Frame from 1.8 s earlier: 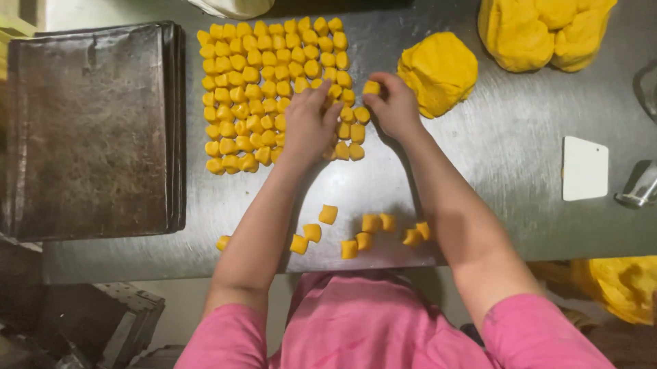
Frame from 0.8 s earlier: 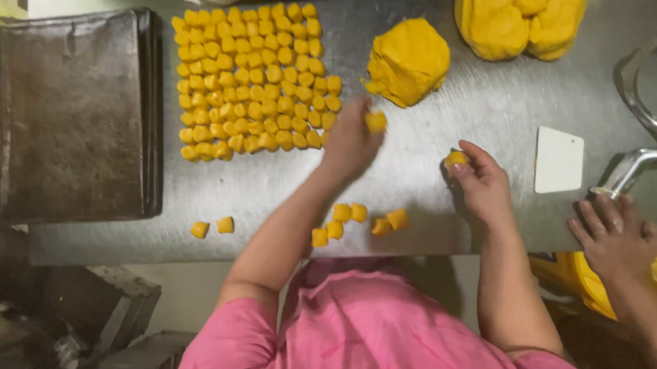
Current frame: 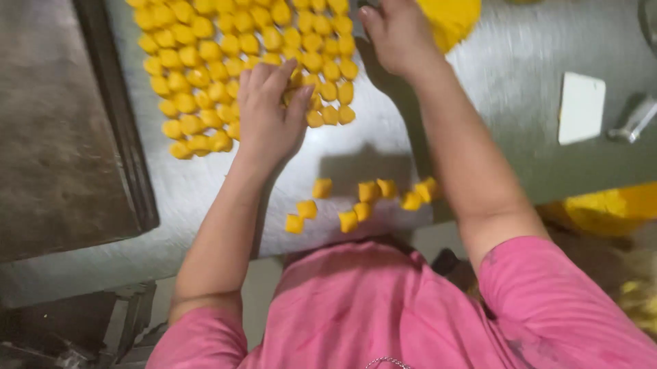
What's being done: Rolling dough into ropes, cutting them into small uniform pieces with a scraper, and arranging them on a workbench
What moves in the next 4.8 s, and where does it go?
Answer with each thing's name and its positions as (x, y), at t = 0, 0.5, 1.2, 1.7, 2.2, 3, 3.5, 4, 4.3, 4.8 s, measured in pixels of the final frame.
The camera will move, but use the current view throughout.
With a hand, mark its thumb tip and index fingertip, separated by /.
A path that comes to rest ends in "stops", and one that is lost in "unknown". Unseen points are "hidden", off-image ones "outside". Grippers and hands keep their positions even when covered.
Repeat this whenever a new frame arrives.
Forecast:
small yellow dough piece: (348, 221) (348, 221) (348, 221) (348, 221) (348, 221) (348, 221) (348, 221) (348, 221) (356, 218) (349, 203)
small yellow dough piece: (361, 211) (361, 211) (361, 211) (361, 211) (361, 211) (361, 211) (361, 211) (361, 211) (369, 211) (369, 95)
small yellow dough piece: (368, 191) (368, 191) (368, 191) (368, 191) (376, 183) outside outside hidden hidden hidden
small yellow dough piece: (386, 188) (386, 188) (386, 188) (386, 188) (430, 124) outside hidden hidden hidden hidden
small yellow dough piece: (426, 190) (434, 184) outside hidden hidden hidden hidden hidden hidden hidden
left hand: (315, 98)/(302, 74) (429, 207)/(426, 190) outside (344, 177)/(335, 155) (395, 194)/(380, 173) outside outside unknown
right hand: (364, 20)/(370, 3) (436, 200)/(441, 181) outside (387, 144)/(376, 121) (423, 137)/(423, 99) outside (417, 37)/(410, 20) (424, 185)/(413, 168) (382, 226)/(370, 205) (371, 114)/(374, 88)

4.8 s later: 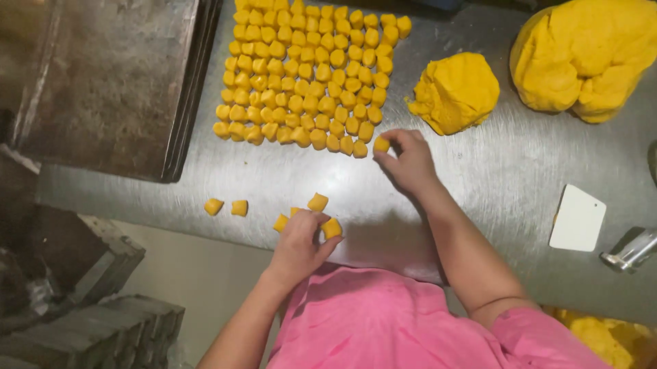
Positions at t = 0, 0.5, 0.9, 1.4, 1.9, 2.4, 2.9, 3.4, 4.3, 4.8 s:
small yellow dough piece: (214, 206) (214, 206) (214, 206) (214, 206) (214, 206) (214, 206) (214, 206) (214, 206) (225, 220) (226, 221)
small yellow dough piece: (281, 223) (281, 223) (281, 223) (281, 223) (281, 223) (289, 224) (297, 224) (305, 224) (413, 205) (402, 116)
small yellow dough piece: (296, 212) (296, 212) (296, 212) (310, 213) hidden hidden hidden hidden hidden hidden
small yellow dough piece: (318, 202) (318, 202) (318, 202) (399, 132) hidden hidden hidden hidden hidden hidden
left hand: (340, 238)/(329, 220) (386, 143)/(382, 133) (313, 198)/(313, 167) (321, 227)/(305, 201) (404, 104)/(400, 94) (324, 200)/(316, 184) (294, 232)/(292, 217) (276, 243)/(253, 187) (236, 223)/(224, 204) (235, 225)/(220, 214)
right hand: (375, 157)/(385, 138) (381, 178)/(414, 148) (368, 201)/(377, 185) (390, 146)/(401, 127) (399, 134)/(409, 114) (401, 148)/(410, 132) (403, 156)/(409, 142) (281, 251)/(282, 233) (417, 222)/(419, 200) (404, 129)/(408, 114)

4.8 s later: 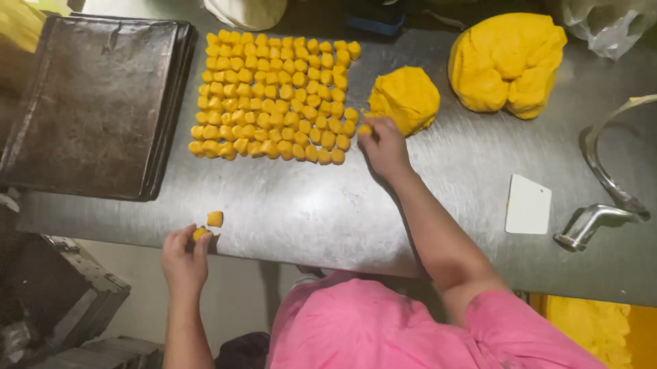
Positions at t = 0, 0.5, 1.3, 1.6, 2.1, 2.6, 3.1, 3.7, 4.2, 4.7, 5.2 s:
small yellow dough lump: (404, 99) (404, 99) (404, 99) (404, 99) (404, 99) (404, 99) (404, 99) (404, 99) (404, 99) (407, 111) (403, 117)
small yellow dough piece: (200, 235) (215, 170) (356, 181) (365, 202) (357, 91) (354, 93) (354, 93) (354, 93) hidden hidden hidden
small yellow dough piece: (215, 218) (215, 218) (215, 218) (215, 218) (215, 218) (216, 220) (217, 222) (292, 200) (329, 129) (355, 79) (355, 79)
left hand: (209, 238)/(195, 228) (223, 179)/(214, 163) (361, 186)/(363, 171) (369, 211)/(369, 192) (359, 100)/(360, 86) (305, 78)/(305, 69) (224, 227)/(218, 213) (284, 204)/(282, 187) (365, 79)/(364, 69) (425, 79)/(420, 63) (407, 138)/(404, 109)
right hand: (360, 137)/(363, 124) (335, 116)/(343, 89) (426, 201)/(446, 187) (426, 204)/(445, 191) (427, 205)/(444, 192) (422, 199)/(438, 188) (422, 202)/(442, 186) (426, 208)/(443, 194) (426, 203)/(442, 192) (424, 184)/(447, 167) (443, 181)/(463, 164)

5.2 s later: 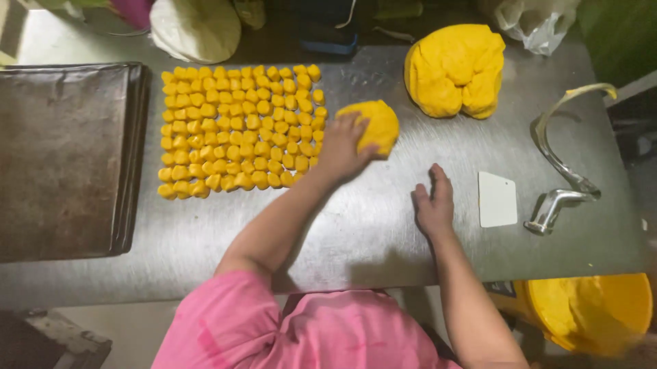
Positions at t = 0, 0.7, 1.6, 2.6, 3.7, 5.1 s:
small yellow dough lump: (370, 128) (401, 208) (398, 238) (347, 242) (169, 244) (174, 233)
white plastic dough scraper: (497, 200) (497, 200) (497, 200) (497, 200) (413, 201) (282, 276)
left hand: (377, 149)/(369, 122) (408, 239)/(384, 188) (423, 278)/(399, 220) (350, 310)/(352, 270) (173, 265)/(137, 246) (187, 307)/(193, 300)
right hand: (416, 184)/(431, 165) (436, 220)/(425, 186) (413, 244)/(409, 214) (395, 267)/(416, 231) (403, 196)/(413, 194) (269, 274)/(288, 278)

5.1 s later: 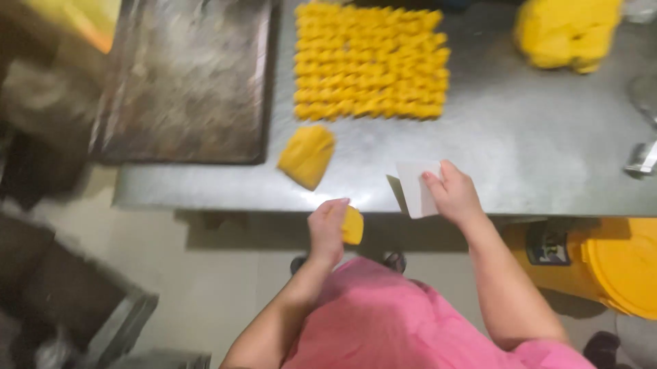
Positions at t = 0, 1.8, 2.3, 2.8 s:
yellow dough chunk: (351, 225) hidden hidden (455, 152)
white plastic dough scraper: (421, 189) (542, 163) stops
right hand: (427, 175)/(441, 182) outside outside (539, 175)/(543, 132)

